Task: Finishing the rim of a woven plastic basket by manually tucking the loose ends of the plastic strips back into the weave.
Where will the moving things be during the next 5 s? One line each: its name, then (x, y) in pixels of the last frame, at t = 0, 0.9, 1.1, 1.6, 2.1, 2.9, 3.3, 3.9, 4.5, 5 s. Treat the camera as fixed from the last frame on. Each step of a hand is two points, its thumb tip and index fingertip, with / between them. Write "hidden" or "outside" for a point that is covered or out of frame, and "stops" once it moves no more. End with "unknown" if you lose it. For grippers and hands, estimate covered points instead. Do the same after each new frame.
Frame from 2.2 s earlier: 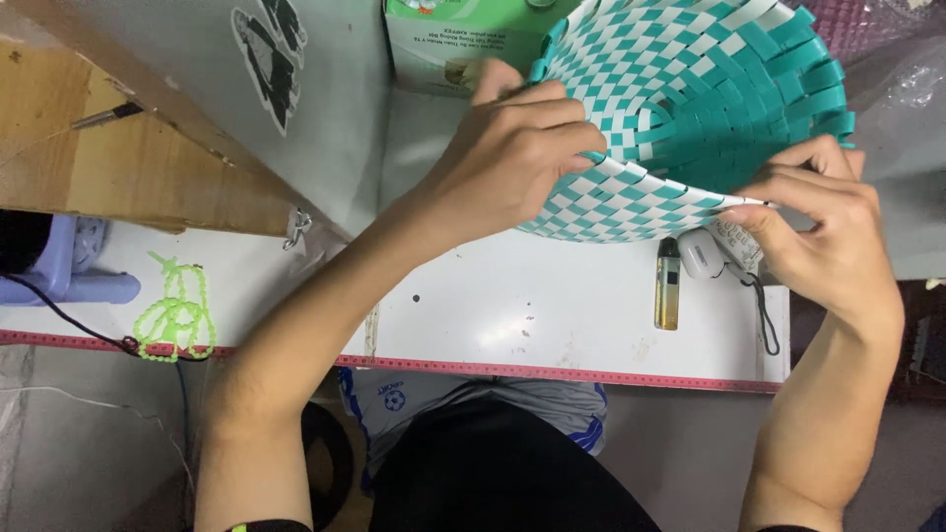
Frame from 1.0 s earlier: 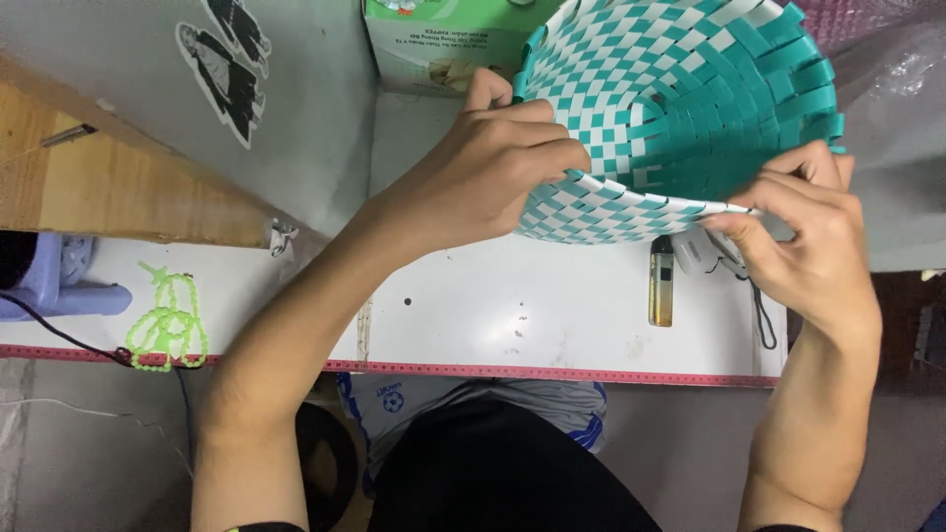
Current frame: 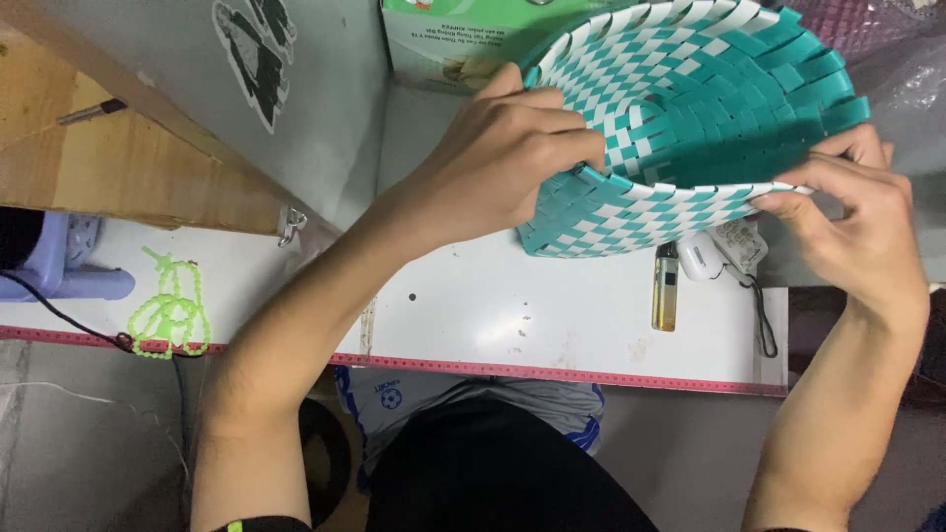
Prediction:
teal and white woven plastic basket: (689, 121) (686, 122) (687, 122) (674, 113) (679, 116) (668, 124) (669, 125) (670, 124) (670, 129) (646, 126)
left hand: (540, 136)/(583, 166) (533, 171)/(602, 180) (518, 168)/(596, 191) (546, 206)/(620, 211) (545, 206)/(565, 224) (540, 217)/(601, 216) (537, 217)/(604, 215) (571, 219)/(612, 215) (561, 197)/(582, 221) (532, 190)/(563, 240)
right hand: (760, 195)/(768, 195) (775, 214)/(759, 207) (768, 210)/(766, 216) (609, 279)/(643, 200) (595, 231)/(634, 254) (590, 244)/(593, 231) (585, 249)/(606, 242) (608, 220)/(631, 256) (587, 252)/(649, 261) (596, 261)/(618, 262)

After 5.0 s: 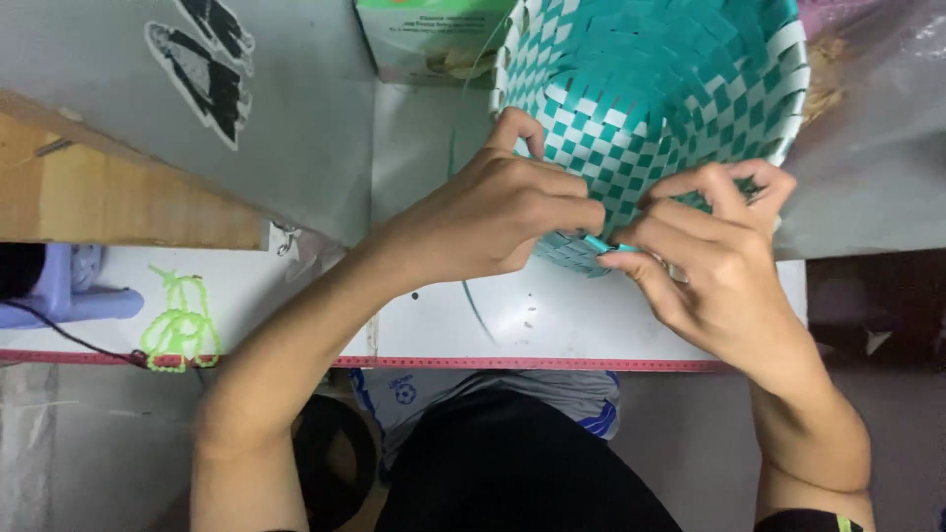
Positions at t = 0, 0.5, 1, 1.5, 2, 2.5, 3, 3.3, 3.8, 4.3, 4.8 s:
left hand: (529, 183)/(564, 233) (561, 201)/(588, 238) (582, 216)/(603, 229) (583, 239)/(608, 233) (587, 247)/(624, 225) (605, 237)/(576, 249) (599, 239)/(572, 266) (598, 236)/(592, 247) (594, 232)/(606, 218) (582, 205)/(653, 206) (585, 208)/(651, 214)
right hand: (599, 254)/(622, 253) (630, 251)/(631, 239) (613, 256)/(650, 252) (646, 246)/(655, 244) (614, 263)/(679, 249) (630, 247)/(624, 228) (634, 245)/(635, 239) (637, 242)/(631, 220) (664, 239)/(666, 201) (684, 238)/(688, 192) (635, 229)/(661, 228)

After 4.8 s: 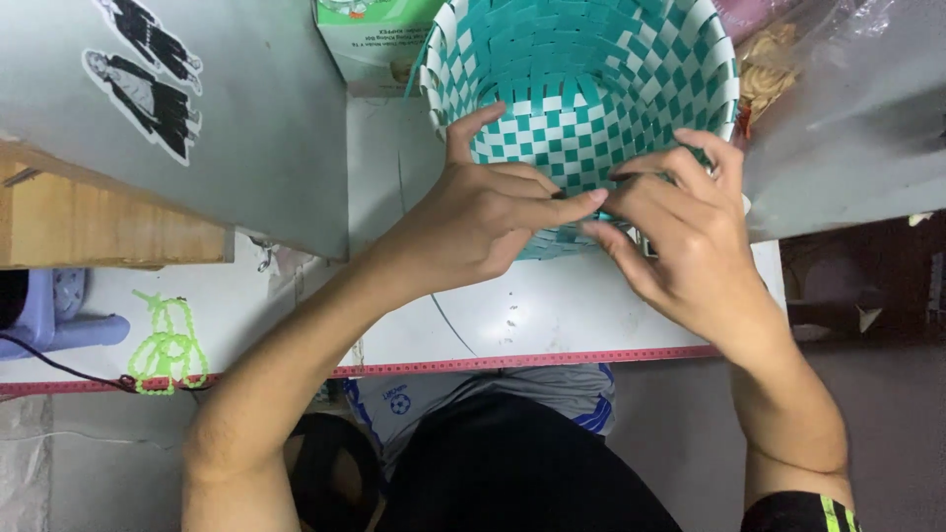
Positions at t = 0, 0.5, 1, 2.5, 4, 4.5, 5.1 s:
teal and white woven plastic basket: (579, 106) (568, 103) (548, 115) (569, 111) (582, 116) (590, 111) (592, 114)
left hand: (540, 202)/(599, 201) (532, 207)/(574, 179) (370, 185)/(444, 189) (538, 236)/(550, 220) (555, 231)/(568, 230) (536, 231)/(562, 224) (519, 211)/(581, 236)
right hand: (586, 217)/(611, 214) (560, 227)/(577, 197) (685, 182)/(739, 115) (549, 254)/(561, 206) (558, 258)/(611, 250) (573, 254)/(622, 251) (605, 246)/(617, 258)

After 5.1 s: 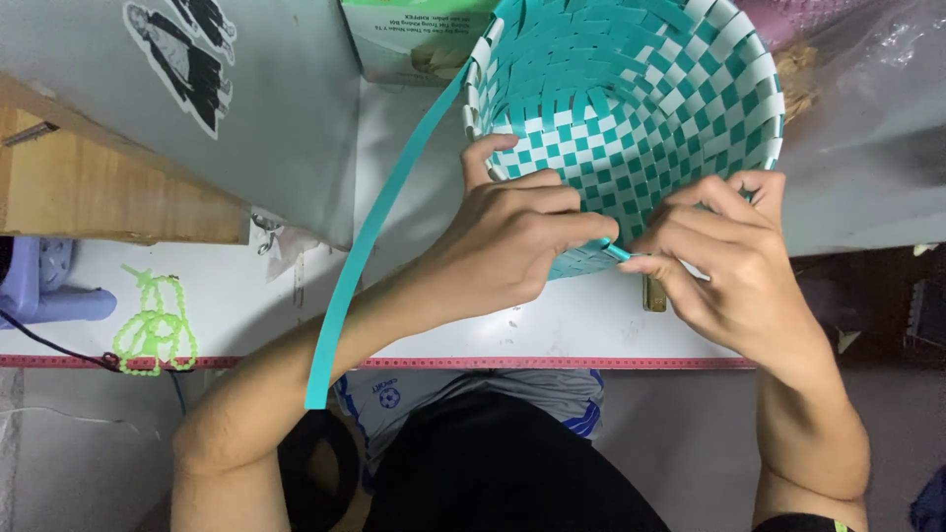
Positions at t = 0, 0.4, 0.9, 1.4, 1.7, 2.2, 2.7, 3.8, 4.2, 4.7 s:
left hand: (539, 213)/(602, 243) (575, 228)/(603, 248) (535, 224)/(607, 244) (558, 220)/(586, 243) (545, 211)/(562, 245) (580, 234)/(585, 243) (556, 231)/(584, 254) (560, 230)/(582, 249) (574, 226)/(596, 241) (551, 198)/(596, 220)
right hand: (626, 256)/(635, 268) (634, 264)/(637, 264) (651, 248)/(648, 260) (618, 267)/(656, 258) (640, 248)/(671, 259) (607, 266)/(652, 257) (624, 234)/(625, 235) (606, 234)/(644, 252) (590, 242)/(635, 257) (609, 244)/(628, 232)

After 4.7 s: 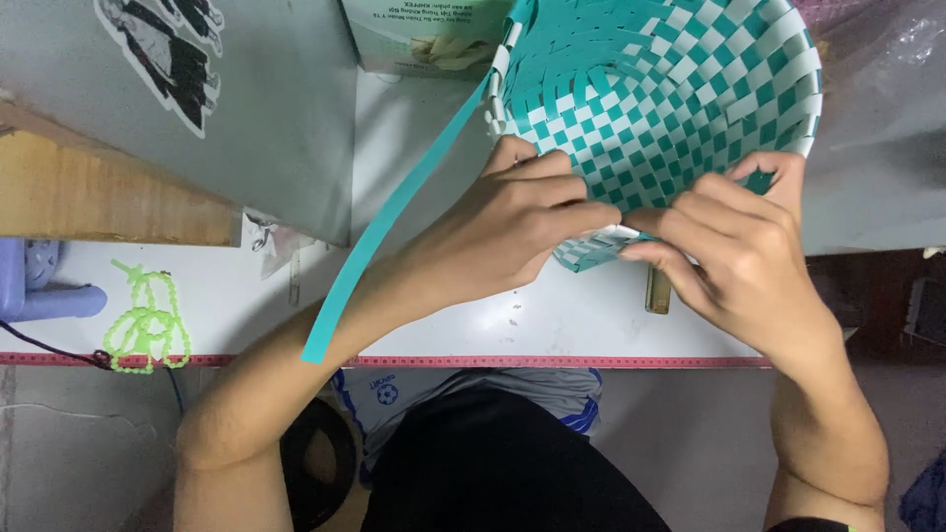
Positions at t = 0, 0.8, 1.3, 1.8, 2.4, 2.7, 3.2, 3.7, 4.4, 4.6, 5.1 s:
teal and white woven plastic basket: (650, 109) (658, 111) (664, 111) (675, 111) (683, 109) (682, 110) (681, 108) (682, 106) (691, 107) stops
left hand: (558, 196)/(604, 220) (552, 200)/(589, 233) (551, 211)/(593, 238) (565, 205)/(584, 242) (580, 214)/(588, 241) (579, 214)/(592, 237) (593, 215)/(586, 241) (569, 202)/(589, 234) (588, 201)/(599, 231) (579, 180)/(590, 219) (576, 181)/(587, 224)
right hand: (617, 245)/(637, 233) (620, 246)/(655, 240) (627, 245)/(666, 249) (605, 261)/(660, 248) (651, 216)/(647, 230) (631, 223)/(669, 254) (628, 222)/(662, 248) (642, 211)/(666, 250) (620, 218)/(670, 251) (617, 224)/(676, 242) (631, 226)/(668, 243)

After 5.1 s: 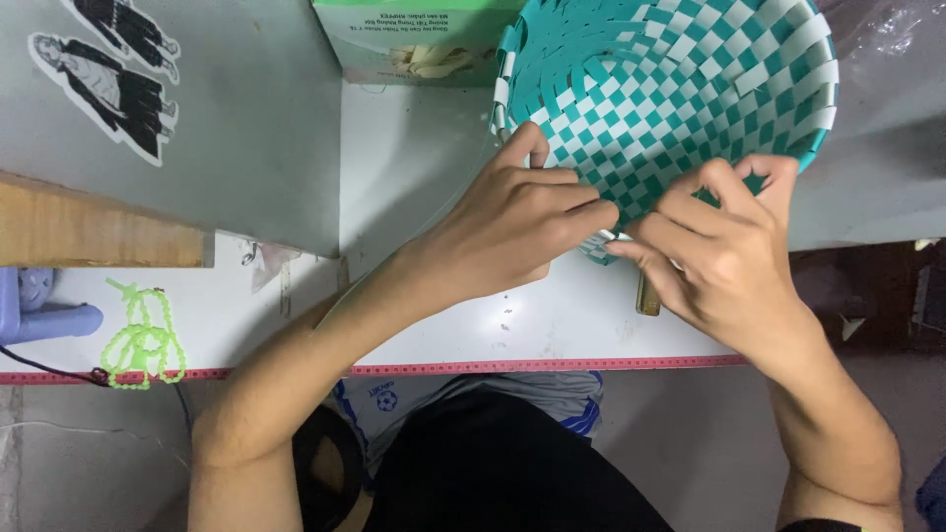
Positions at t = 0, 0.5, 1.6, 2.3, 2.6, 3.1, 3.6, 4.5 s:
teal and white woven plastic basket: (662, 109) (666, 108) (671, 106) (677, 106) (669, 116) (636, 167) (645, 148) (653, 132)
left hand: (553, 187)/(565, 230) (545, 196)/(579, 220) (551, 203)/(581, 236) (591, 193)/(566, 223) (549, 197)/(566, 232) (548, 245)/(568, 266) (550, 236)/(563, 259) (548, 228)/(573, 260)
right hand: (610, 230)/(648, 246) (624, 214)/(648, 243) (603, 248)/(674, 257) (641, 214)/(695, 246) (640, 236)/(670, 241) (633, 275)/(688, 287) (633, 255)/(668, 271) (633, 248)/(648, 253)

